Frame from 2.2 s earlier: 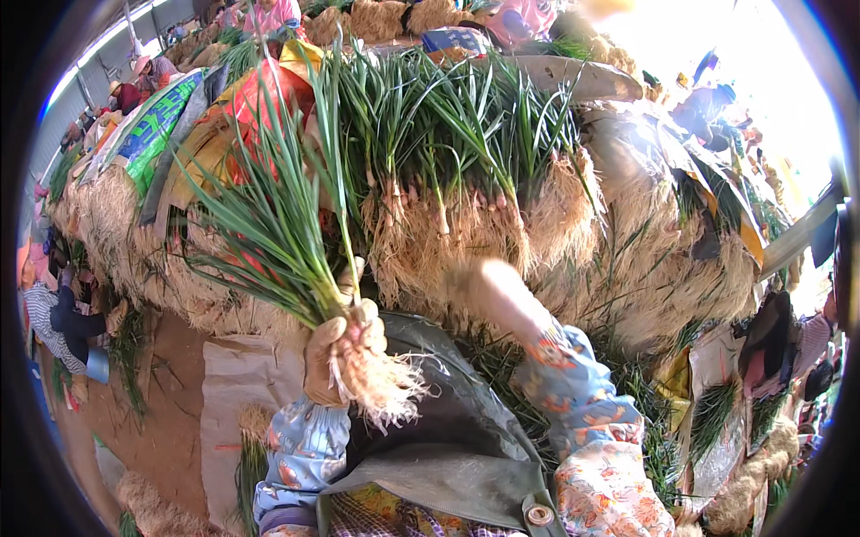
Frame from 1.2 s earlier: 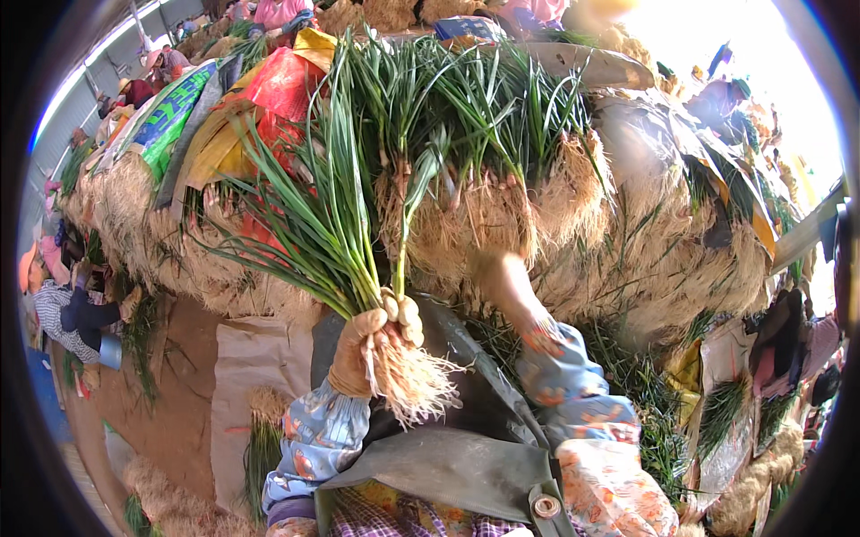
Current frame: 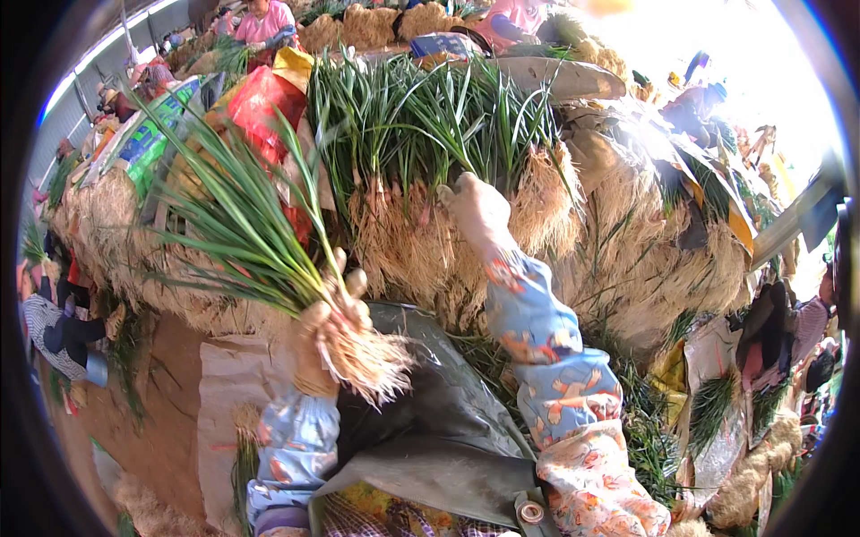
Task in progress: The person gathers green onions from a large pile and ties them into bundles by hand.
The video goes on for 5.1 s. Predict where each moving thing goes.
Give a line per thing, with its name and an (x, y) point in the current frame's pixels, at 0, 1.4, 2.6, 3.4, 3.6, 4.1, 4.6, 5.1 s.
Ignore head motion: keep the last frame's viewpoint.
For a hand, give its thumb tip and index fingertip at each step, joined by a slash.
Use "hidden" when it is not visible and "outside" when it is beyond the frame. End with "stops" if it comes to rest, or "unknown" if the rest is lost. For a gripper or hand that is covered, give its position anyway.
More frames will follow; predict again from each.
bunch of green onions: (285, 262) (354, 266) (325, 280) (338, 268) (328, 269) (322, 276) (310, 281) (321, 274)
left hand: (324, 304)/(345, 263) (406, 308)/(414, 310) (351, 355)/(387, 300) (373, 324)/(393, 319) (360, 326)/(374, 324) (352, 322)/(377, 292) (348, 332)/(379, 302) (353, 322)/(380, 301)
right hand: (445, 186)/(461, 193) (424, 269)/(426, 274) (446, 292)/(438, 306) (390, 276)/(384, 295) (382, 285)/(381, 291) (410, 205)/(426, 208) (447, 213)/(458, 221) (456, 220)/(456, 221)

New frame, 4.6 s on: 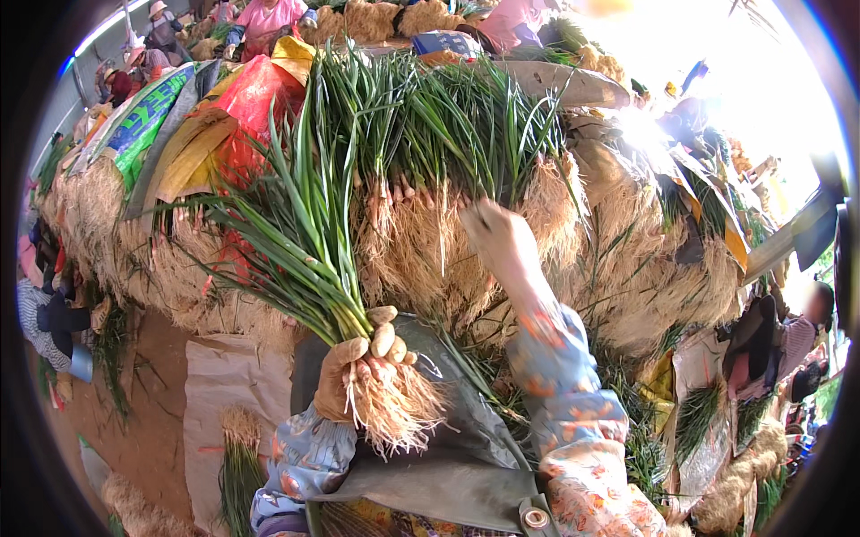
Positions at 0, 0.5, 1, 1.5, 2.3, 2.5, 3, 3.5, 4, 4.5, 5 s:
bunch of green onions: (320, 285) (330, 277) (344, 273) (318, 284) (315, 284) (313, 274) (306, 282) (339, 272) (345, 285) (328, 287) (318, 277)
left hand: (359, 342)/(392, 310) (364, 330)/(391, 308) (394, 333)/(405, 322) (355, 356)/(373, 333) (342, 346)/(370, 323) (354, 338)/(376, 319) (346, 349)/(372, 320) (390, 331)/(404, 315) (386, 336)/(398, 329) (362, 347)/(377, 340) (348, 336)/(379, 306)
right hand: (463, 219)/(473, 228) (472, 227)/(470, 227) (450, 234)/(455, 245) (453, 304)/(452, 310) (512, 158)/(514, 159) (480, 181)/(487, 183) (507, 212)/(507, 207) (499, 168)/(511, 175) (459, 271)/(455, 275) (373, 294)/(368, 311) (430, 181)/(445, 184)

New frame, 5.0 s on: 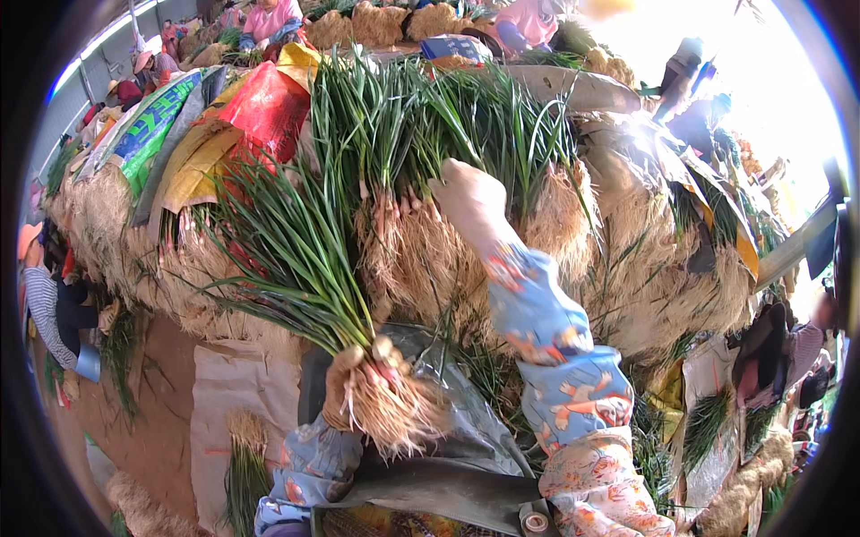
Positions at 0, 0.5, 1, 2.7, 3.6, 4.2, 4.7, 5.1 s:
bunch of green onions: (320, 293) (346, 294) (318, 286) (332, 278) (328, 280) (306, 284) (303, 287) (310, 288)
left hand: (351, 351)/(382, 321) (401, 347)/(417, 347) (357, 357)/(376, 342) (389, 312)/(409, 308) (389, 324)/(407, 321) (346, 336)/(369, 305) (332, 337)/(365, 316) (368, 344)/(383, 332)
right hand: (434, 191)/(449, 194) (411, 293)/(410, 298) (442, 315)/(447, 314) (407, 291)/(405, 286) (428, 262)/(433, 254) (423, 304)/(428, 304) (380, 239)/(380, 259) (397, 269)/(395, 281)

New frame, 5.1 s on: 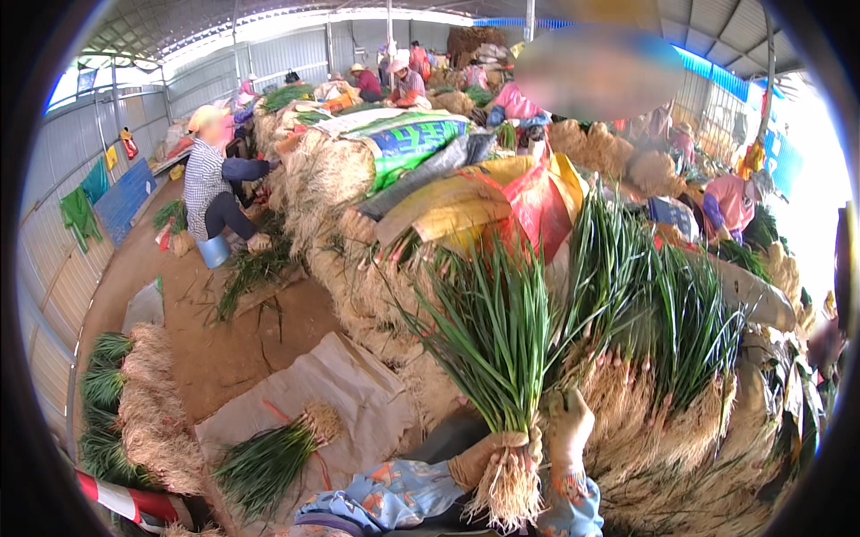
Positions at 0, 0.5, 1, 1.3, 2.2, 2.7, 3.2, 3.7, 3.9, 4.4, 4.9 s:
bunch of green onions: (505, 376) (504, 375) (485, 355) (514, 373) (511, 374) (503, 371) (522, 376) (519, 389) stops
left hand: (523, 442)/(536, 439) (524, 440)/(540, 438) (498, 419)/(525, 421) (514, 432)/(545, 428) (511, 425)/(530, 421) (528, 438)/(539, 437) (557, 441)/(561, 445) (510, 432)/(528, 435) (503, 435)/(520, 440) (507, 434)/(534, 418) (528, 438)/(534, 448)
right hand: (568, 398)/(562, 406) (557, 411)/(554, 401) (580, 501)/(578, 503) (600, 350)/(612, 357) (633, 370)/(641, 376) (635, 381)/(635, 377) (577, 418)/(578, 420) (563, 444)/(556, 451) (546, 401)/(536, 408) (574, 458)/(578, 456) (561, 405)/(566, 402)

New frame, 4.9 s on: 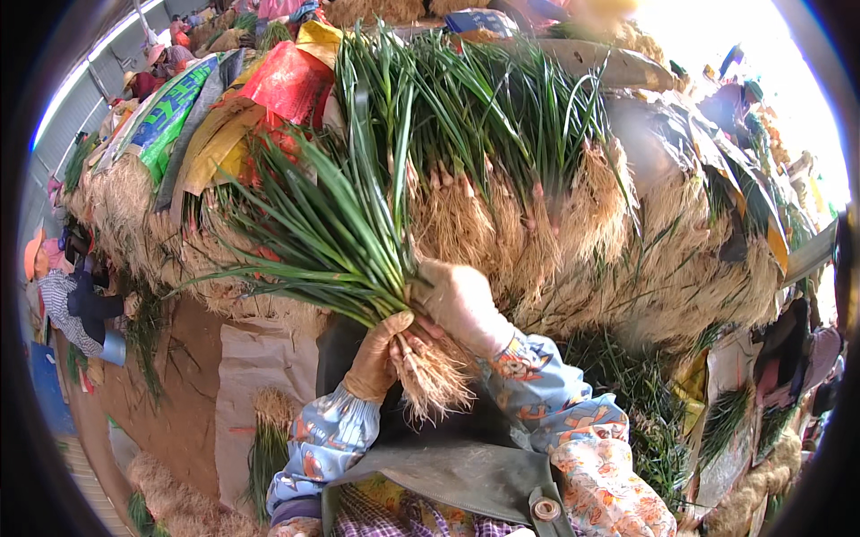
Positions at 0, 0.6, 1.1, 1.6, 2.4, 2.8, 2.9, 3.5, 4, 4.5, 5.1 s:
bunch of green onions: (356, 268) (337, 269) (363, 270) (368, 266) (378, 272) (335, 269) (357, 271) (361, 271) (351, 276) (348, 286) (283, 293)
left hand: (400, 316)/(419, 320) (360, 326)/(386, 315) (413, 313)/(438, 322) (410, 316)/(430, 303) (438, 321)/(449, 322) (382, 324)/(408, 296) (387, 330)/(416, 306) (390, 323)/(416, 313) (370, 337)/(396, 332) (365, 345)/(394, 339) (326, 387)/(351, 320)
right hand: (418, 260)/(423, 253) (459, 298)/(458, 294) (456, 248)/(456, 255) (473, 231)/(468, 235) (457, 272)/(464, 271) (471, 257)/(478, 254) (455, 190)/(470, 193) (416, 263)/(413, 273) (421, 274)/(410, 278) (466, 261)/(469, 262) (464, 249)/(457, 248)

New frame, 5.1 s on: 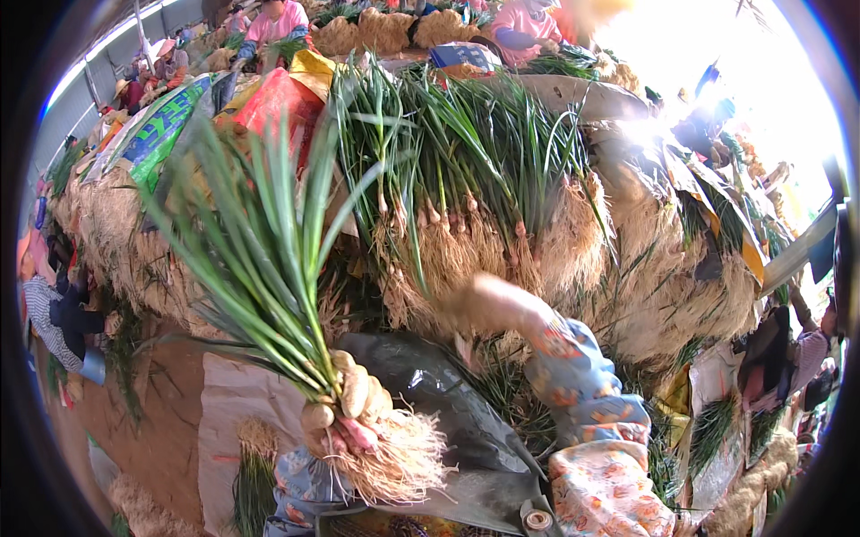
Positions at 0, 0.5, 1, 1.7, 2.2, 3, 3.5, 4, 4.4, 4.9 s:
bunch of green onions: (285, 322) (353, 294) (357, 302) (350, 317) (334, 301) (364, 305) (353, 313) (354, 307) (374, 297) (376, 308)
left hand: (328, 415)/(353, 349) (388, 350)/(410, 342) (403, 336)/(420, 347) (359, 380)/(388, 362) (347, 359)/(383, 332) (411, 349)/(426, 342) (377, 374)/(395, 359) (372, 369)/(392, 360) (398, 359)/(424, 346) (415, 357)/(435, 350)
right hand: (453, 281)/(446, 280) (450, 205)/(464, 209) (427, 297)/(427, 293) (453, 285)/(453, 285) (454, 180)/(458, 186) (428, 308)/(434, 301) (482, 327)/(487, 326) (429, 344)/(441, 345) (520, 211)/(533, 215) (435, 311)/(426, 313)

